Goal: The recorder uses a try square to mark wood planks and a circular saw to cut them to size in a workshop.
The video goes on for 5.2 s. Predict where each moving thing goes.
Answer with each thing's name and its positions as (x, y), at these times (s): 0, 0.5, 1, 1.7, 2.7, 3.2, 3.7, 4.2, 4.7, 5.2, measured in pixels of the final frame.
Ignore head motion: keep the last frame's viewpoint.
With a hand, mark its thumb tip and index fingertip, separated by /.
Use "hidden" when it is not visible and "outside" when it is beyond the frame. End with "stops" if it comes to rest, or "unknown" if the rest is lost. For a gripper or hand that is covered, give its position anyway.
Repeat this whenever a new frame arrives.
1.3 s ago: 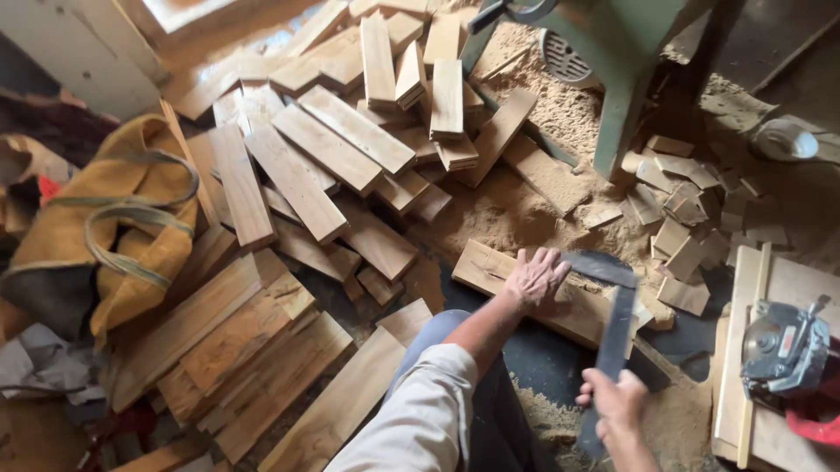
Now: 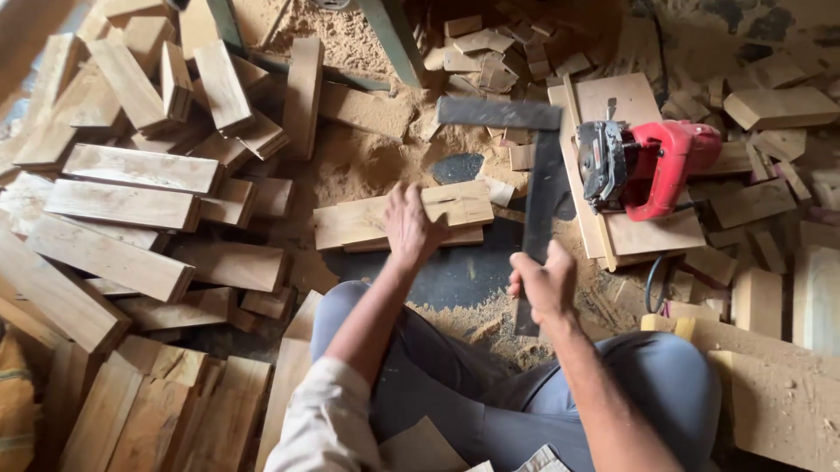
black metal try square: (542, 190) (470, 229) (460, 242) (453, 248) stops
red circular saw with wooden base: (637, 168) (637, 168) (643, 168) (569, 211) (500, 258) (497, 254) (498, 250) (495, 241) (495, 228) (492, 217)
left hand: (443, 215)/(417, 191) (449, 198)/(431, 177) (449, 210)/(428, 192) (441, 209)/(419, 197) (445, 213)/(422, 199) (445, 213)/(423, 198) (444, 213)/(421, 199) (442, 212)/(421, 199) stops
right hand: (520, 256)/(528, 255) (472, 285)/(477, 283) (681, 183)/(720, 167) (603, 208)/(610, 206) (531, 268)/(531, 268) (529, 263)/(528, 263) (528, 257)/(526, 259) (525, 244)/(525, 245) (521, 227)/(520, 229) (517, 212)/(516, 214)

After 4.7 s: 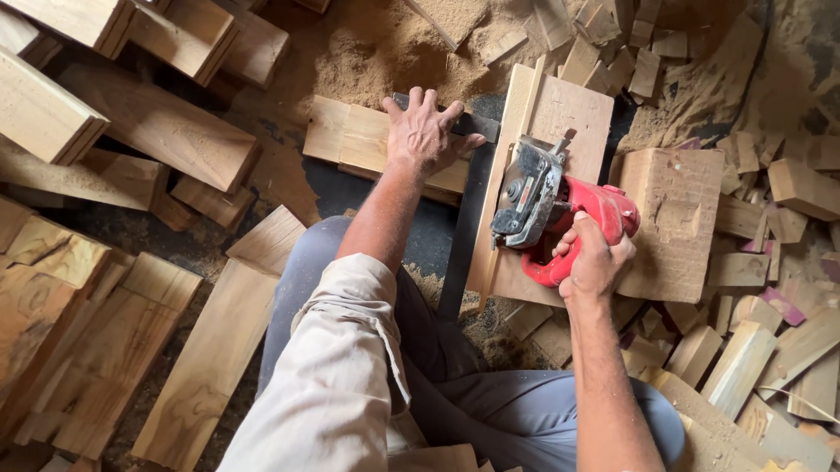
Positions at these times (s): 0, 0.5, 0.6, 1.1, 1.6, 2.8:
red circular saw with wooden base: (556, 205) (557, 188) (558, 184) (561, 151) (668, 195) (705, 213)
right hand: (583, 215)/(577, 215) (586, 195)/(582, 196) (587, 191)/(583, 191) (594, 151)/(590, 151) (724, 202)/(718, 196) (559, 215)/(580, 158)

